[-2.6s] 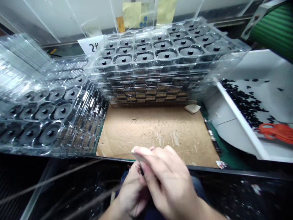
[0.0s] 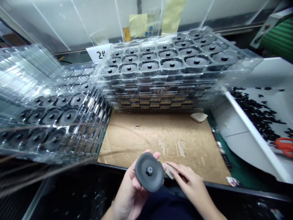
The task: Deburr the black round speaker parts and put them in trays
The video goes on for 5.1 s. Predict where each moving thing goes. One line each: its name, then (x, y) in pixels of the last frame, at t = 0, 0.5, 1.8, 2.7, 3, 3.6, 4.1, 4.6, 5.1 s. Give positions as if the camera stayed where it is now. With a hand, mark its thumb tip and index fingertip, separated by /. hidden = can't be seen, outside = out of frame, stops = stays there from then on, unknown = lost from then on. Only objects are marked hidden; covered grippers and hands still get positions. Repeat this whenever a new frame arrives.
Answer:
white wedge sponge: (169, 171) (151, 197) (172, 171) (195, 196) (161, 202) (158, 175) (182, 161) (149, 164) (151, 165)
black round speaker part: (150, 172) (148, 179) (155, 195) (156, 188) (148, 180) (156, 191) (150, 170) (156, 186) (155, 181)
left hand: (141, 182)/(147, 154) (147, 180)/(150, 160) (152, 202)/(158, 172) (153, 210)/(152, 161) (157, 194)/(140, 160) (150, 194)/(148, 161) (141, 174)/(148, 154) (159, 182)/(159, 162) (150, 186)/(157, 163)
right hand: (173, 167)/(168, 162) (155, 188)/(141, 181) (186, 185)/(171, 170) (195, 189)/(185, 176) (169, 197)/(154, 184) (178, 183)/(165, 166) (185, 164)/(178, 156) (165, 180)/(150, 169) (176, 170)/(158, 163)

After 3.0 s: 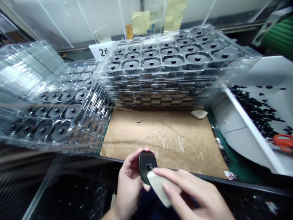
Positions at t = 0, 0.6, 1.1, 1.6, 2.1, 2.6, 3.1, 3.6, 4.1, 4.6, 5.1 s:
white wedge sponge: (160, 186) (157, 163) (181, 154) (149, 153) (151, 154) (176, 156) (120, 166) (156, 144) stops
black round speaker part: (148, 167) (155, 176) (150, 158) (155, 173) (155, 166) (147, 170) (134, 178) (109, 163) (122, 174) (139, 202) (162, 195)
left hand: (156, 179)/(140, 150) (150, 177)/(148, 150) (141, 161)/(148, 145) (158, 168)/(158, 152) (150, 170)/(157, 152) (137, 172)/(152, 154) (126, 174)/(145, 157) (96, 164)/(112, 150) (132, 189)/(98, 160) outside/(143, 161) outside/(143, 160)
right hand: (167, 181)/(154, 170) (176, 168)/(164, 153) (183, 155)/(177, 148) (164, 165)/(150, 156) (174, 157)/(158, 151) (175, 158)/(168, 149) (135, 163)/(124, 163) (155, 143)/(154, 137) (148, 164)/(145, 158) (147, 212)/(143, 203) (189, 211)/(184, 211)

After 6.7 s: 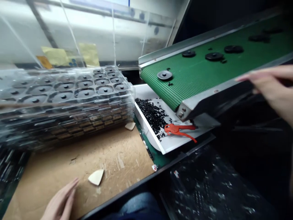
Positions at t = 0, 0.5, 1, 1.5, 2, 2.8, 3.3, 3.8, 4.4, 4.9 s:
white wedge sponge: (96, 177) (96, 177) (96, 177) (95, 179) (83, 202) outside (54, 219) (69, 202) (110, 187) outside
black round speaker part: (164, 75) (164, 74) (107, 206) outside outside outside outside outside (83, 217) outside
left hand: (72, 195)/(74, 184) (66, 198)/(72, 188) outside/(88, 190) outside outside outside/(63, 210) outside/(79, 206) outside/(75, 207) outside/(66, 202) outside/(64, 203)

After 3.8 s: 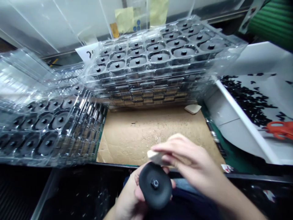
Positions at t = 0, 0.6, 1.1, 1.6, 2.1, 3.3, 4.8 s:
white wedge sponge: (157, 157) (169, 159) (137, 164) (140, 166) (182, 164) (157, 150) (157, 150)
black round speaker part: (155, 185) (149, 169) (146, 180) (154, 186) (150, 184) (142, 175) (156, 185)
left hand: (143, 194)/(157, 163) (137, 170)/(144, 153) (142, 175)/(143, 154) (150, 193)/(155, 163) (147, 186)/(150, 160) (123, 176)/(140, 157) (140, 164)/(165, 208)
right hand: (163, 160)/(151, 157) (170, 159)/(165, 153) (147, 176)/(134, 170) (161, 166)/(145, 163) (184, 163)/(177, 156) (162, 154)/(159, 142) (152, 203)/(152, 168)

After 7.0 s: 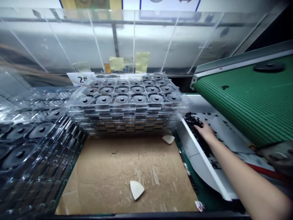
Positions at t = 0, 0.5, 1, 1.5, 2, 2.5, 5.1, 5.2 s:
white wedge sponge: (136, 189) (136, 189) (136, 189) (136, 189) (136, 189) (130, 194) outside (111, 198)
black round speaker part: (198, 123) (154, 202) outside outside (99, 213) (108, 208) hidden outside
right hand: (194, 120)/(196, 118) (156, 197)/(150, 169) (110, 213)/(100, 213) (104, 219)/outside (138, 189)/(139, 177) (130, 195)/(128, 187) outside (123, 203)/(110, 204)

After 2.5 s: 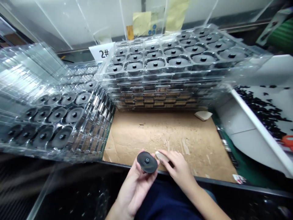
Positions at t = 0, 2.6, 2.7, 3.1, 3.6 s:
white wedge sponge: (162, 157) (142, 176) (156, 152) (174, 157) (145, 184)
black round speaker part: (147, 162) hidden (155, 175) (151, 171) (154, 171)
right hand: (163, 157)/(159, 152) (164, 176)/(149, 176) (169, 157)/(155, 157) (173, 161)/(166, 153) (165, 184)/(150, 176)

